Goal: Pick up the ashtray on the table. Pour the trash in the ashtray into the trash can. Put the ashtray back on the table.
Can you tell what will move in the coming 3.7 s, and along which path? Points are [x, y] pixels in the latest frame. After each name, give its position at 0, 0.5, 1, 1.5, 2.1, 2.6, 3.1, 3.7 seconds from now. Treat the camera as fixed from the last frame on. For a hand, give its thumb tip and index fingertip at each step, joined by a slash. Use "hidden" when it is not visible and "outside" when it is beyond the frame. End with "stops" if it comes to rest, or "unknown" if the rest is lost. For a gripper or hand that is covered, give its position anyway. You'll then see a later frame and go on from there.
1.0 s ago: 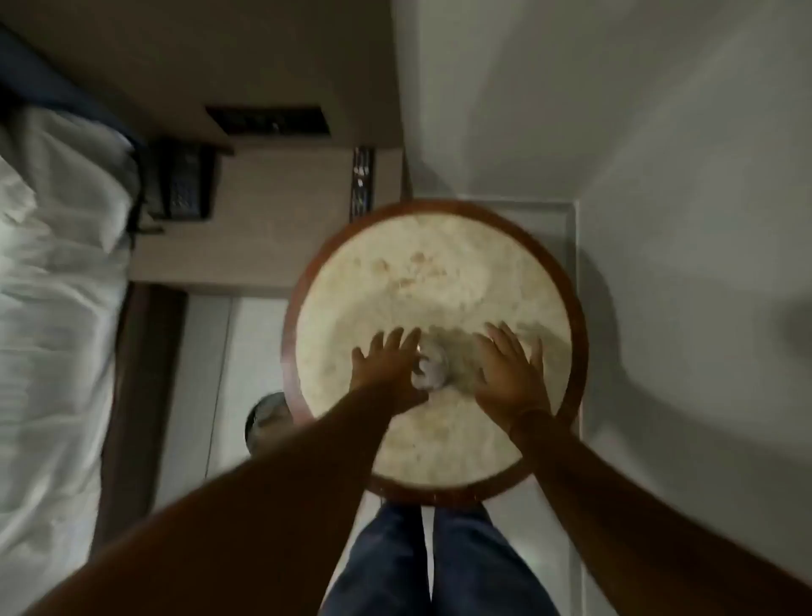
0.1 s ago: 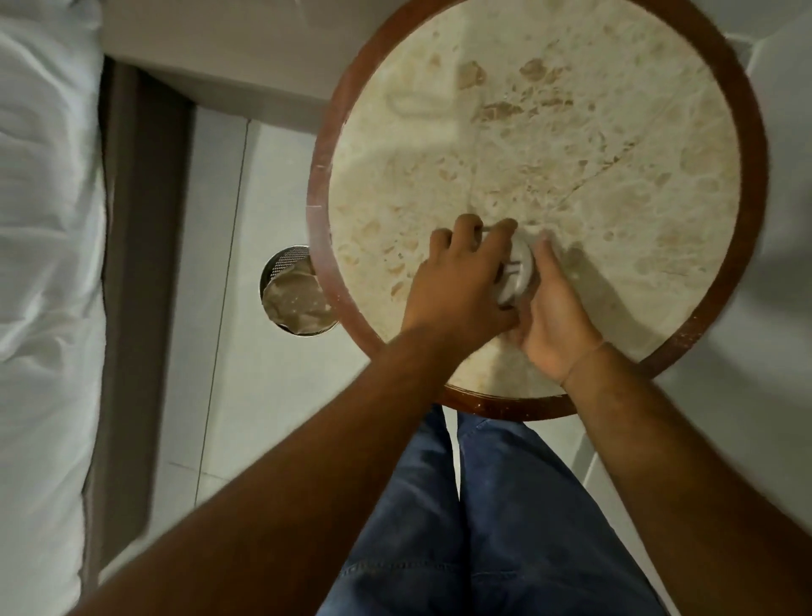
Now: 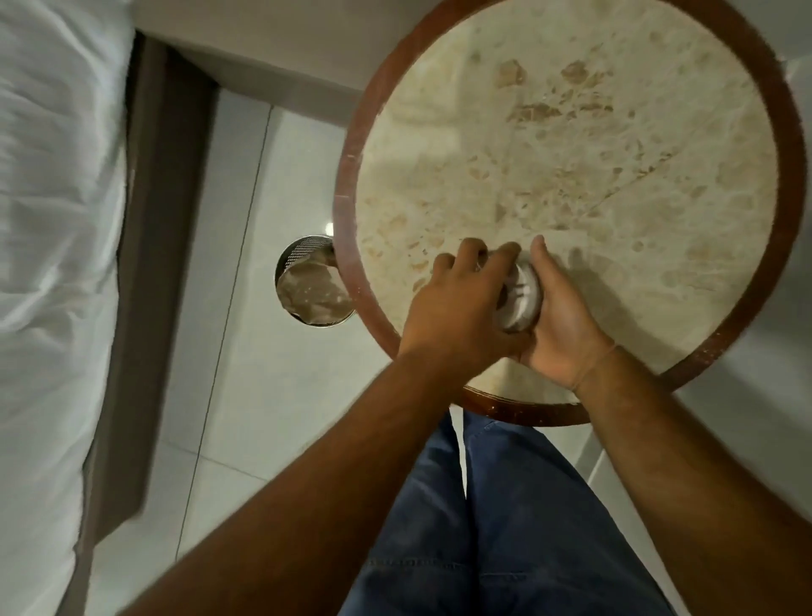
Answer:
metal ashtray bowl: [525, 295] [367, 294] [283, 272] [258, 280] [187, 260] [278, 322] [365, 318] [541, 259]
metal ashtray lid with center hole: [513, 291] [276, 355] [266, 420] [256, 421] [223, 413] [214, 386] [343, 322] [535, 253]
left hand: [526, 336]/[509, 241] [326, 363]/[255, 302] [291, 419]/[244, 389] [274, 414]/[232, 395] [240, 401]/[197, 395] [236, 379]/[194, 353] [381, 343]/[329, 273] [544, 293]/[542, 208]
right hand: [533, 238]/[469, 261] [370, 238]/[352, 265] [252, 281]/[282, 245] [235, 300]/[253, 244] [170, 284]/[165, 224] [257, 288]/[273, 300] [361, 277]/[348, 293] [640, 269]/[603, 276]

